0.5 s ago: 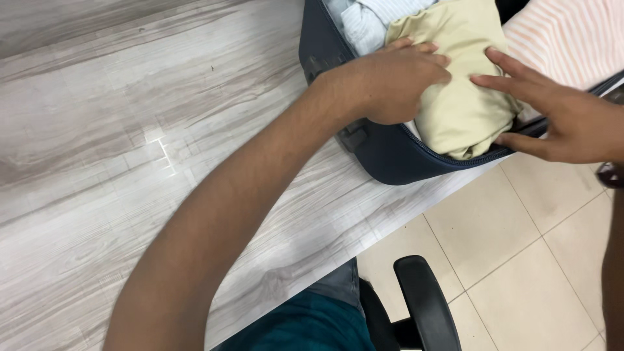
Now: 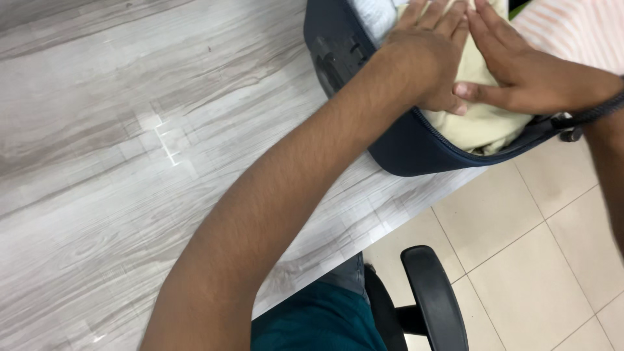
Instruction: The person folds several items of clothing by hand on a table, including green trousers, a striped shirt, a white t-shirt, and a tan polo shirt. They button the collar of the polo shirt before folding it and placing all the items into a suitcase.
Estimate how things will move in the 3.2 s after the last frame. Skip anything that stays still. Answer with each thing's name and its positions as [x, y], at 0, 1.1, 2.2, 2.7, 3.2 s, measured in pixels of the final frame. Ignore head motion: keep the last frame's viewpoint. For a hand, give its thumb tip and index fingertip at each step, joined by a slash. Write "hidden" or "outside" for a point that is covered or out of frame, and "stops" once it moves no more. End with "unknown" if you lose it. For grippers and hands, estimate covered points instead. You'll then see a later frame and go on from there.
folded tan polo shirt: [470, 86] [443, 76] hidden hidden hidden
left hand: [461, 112]/[462, 16] [435, 59]/[417, 23] [5, 232]/outside [4, 235]/outside [8, 218]/[8, 221]
right hand: [461, 95]/[474, 15] [436, 106]/[441, 35] outside outside outside

